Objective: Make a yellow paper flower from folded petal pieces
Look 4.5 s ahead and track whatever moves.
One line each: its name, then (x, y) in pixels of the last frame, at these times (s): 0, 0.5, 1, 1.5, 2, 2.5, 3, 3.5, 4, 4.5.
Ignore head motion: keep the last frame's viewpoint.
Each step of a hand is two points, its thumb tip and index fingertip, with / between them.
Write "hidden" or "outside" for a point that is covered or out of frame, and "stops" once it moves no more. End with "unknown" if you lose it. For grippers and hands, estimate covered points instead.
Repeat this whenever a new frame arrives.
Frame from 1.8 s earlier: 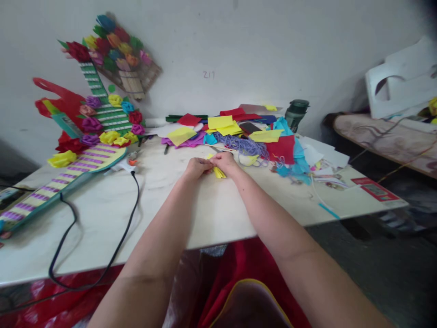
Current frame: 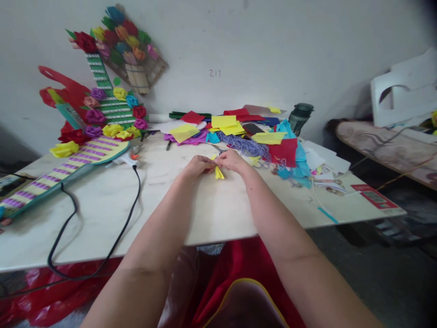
left hand: (216, 166)/(215, 165) (215, 165)/(214, 165) (218, 163)/(214, 163) (217, 159)/(211, 160) (215, 158)/(211, 159) (212, 155)/(210, 159) (208, 155)/(208, 153) (207, 154)/(207, 151) (211, 156)/(208, 152) (210, 158)/(211, 153)

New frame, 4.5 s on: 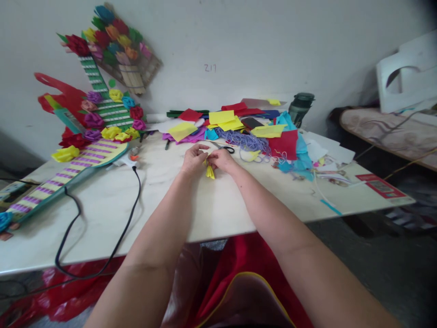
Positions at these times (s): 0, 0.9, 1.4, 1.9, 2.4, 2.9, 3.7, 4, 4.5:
pleated yellow paper: (210, 169) (213, 168) (221, 167) (225, 166) (224, 164) (219, 167) stops
thin white string: (208, 156) (209, 154) (217, 157) (211, 155) (218, 154) (218, 156) hidden hidden hidden
left hand: (208, 155)/(209, 150) (205, 150)/(206, 143) (214, 160)/(217, 155) (198, 156)/(201, 154) (214, 157)/(217, 150) (221, 160)/(218, 157) (219, 161)/(218, 163) stops
right hand: (208, 161)/(207, 162) (210, 161)/(212, 162) (218, 160)/(221, 162) (221, 160)/(224, 161) (221, 157)/(223, 159) (217, 158)/(216, 159) (216, 155)/(218, 156) (217, 152)/(218, 150) (218, 162)/(213, 151)

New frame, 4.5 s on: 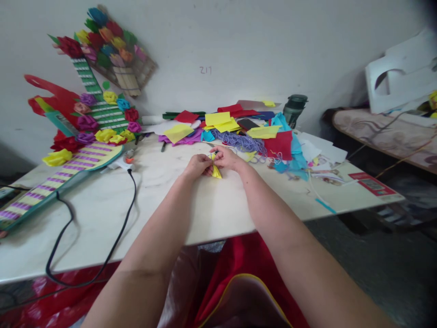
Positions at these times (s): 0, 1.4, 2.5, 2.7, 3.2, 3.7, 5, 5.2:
right hand: (215, 164)/(209, 153) (216, 162)/(215, 162) stops

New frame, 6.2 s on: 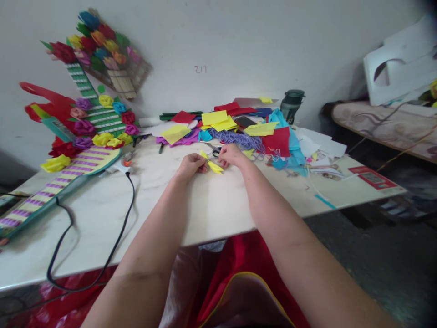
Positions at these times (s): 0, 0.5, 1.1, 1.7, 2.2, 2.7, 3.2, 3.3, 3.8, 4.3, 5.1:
pleated yellow paper: (211, 163) (210, 158) (207, 157) (211, 158) (210, 158) (207, 155) (207, 152) (207, 152) (208, 151) (210, 155) (208, 164)
left hand: (209, 160)/(205, 162) (208, 158)/(204, 160) (205, 155)/(200, 157) (208, 155)/(202, 158) (210, 153)/(205, 161) (207, 152)/(200, 159) (207, 151)/(202, 158) (206, 151)/(201, 158) (203, 150)/(203, 157) (207, 155)/(205, 159) (203, 159)/(203, 161)
right hand: (220, 160)/(219, 159) (216, 158)/(213, 156) (216, 152)/(217, 153) (214, 143)/(217, 147) (211, 146)/(214, 149) (208, 147)/(212, 148) (208, 152)/(206, 147) (208, 152)/(206, 149) (208, 151)/(208, 152) (209, 154)/(208, 155) (209, 160)/(210, 164)

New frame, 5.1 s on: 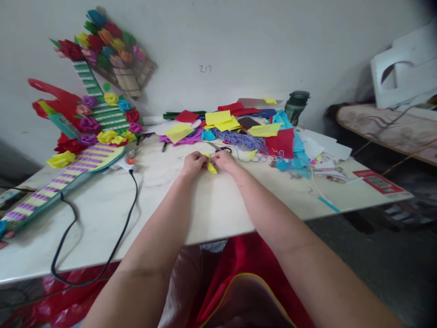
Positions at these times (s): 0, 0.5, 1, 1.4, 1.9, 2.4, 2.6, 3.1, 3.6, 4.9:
left hand: (207, 158)/(206, 160) (207, 157)/(207, 161) (211, 153)/(211, 159) (215, 163)/(211, 158) (211, 165)/(211, 155) (212, 165)/(212, 154) (211, 164)/(210, 155) (212, 161)/(209, 153) (208, 153)/(205, 144) (208, 150)/(203, 145)
right hand: (212, 159)/(212, 163) (212, 163)/(211, 163) (213, 162)/(211, 163) (213, 162)/(212, 163) (214, 160)/(213, 161) (215, 159)/(215, 160) (217, 160)/(216, 162) (218, 160)/(218, 162) (217, 158)/(219, 161) (211, 147)/(215, 154)

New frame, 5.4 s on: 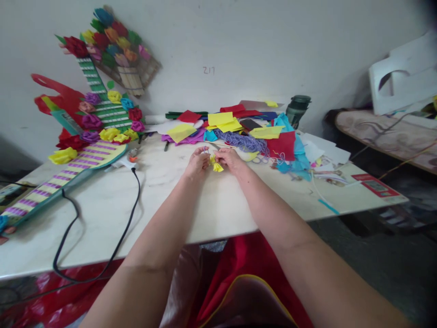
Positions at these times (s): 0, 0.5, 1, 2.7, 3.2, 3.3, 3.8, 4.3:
left hand: (212, 156)/(207, 149) (211, 155)/(207, 150) (205, 149)/(199, 147) unknown
right hand: (212, 151)/(217, 156) (211, 154)/(215, 159) (209, 164)/(212, 164) (214, 155)/(220, 159) (214, 158)/(218, 159) (214, 158)/(218, 159) (214, 158)/(219, 158) (215, 161)/(219, 157)

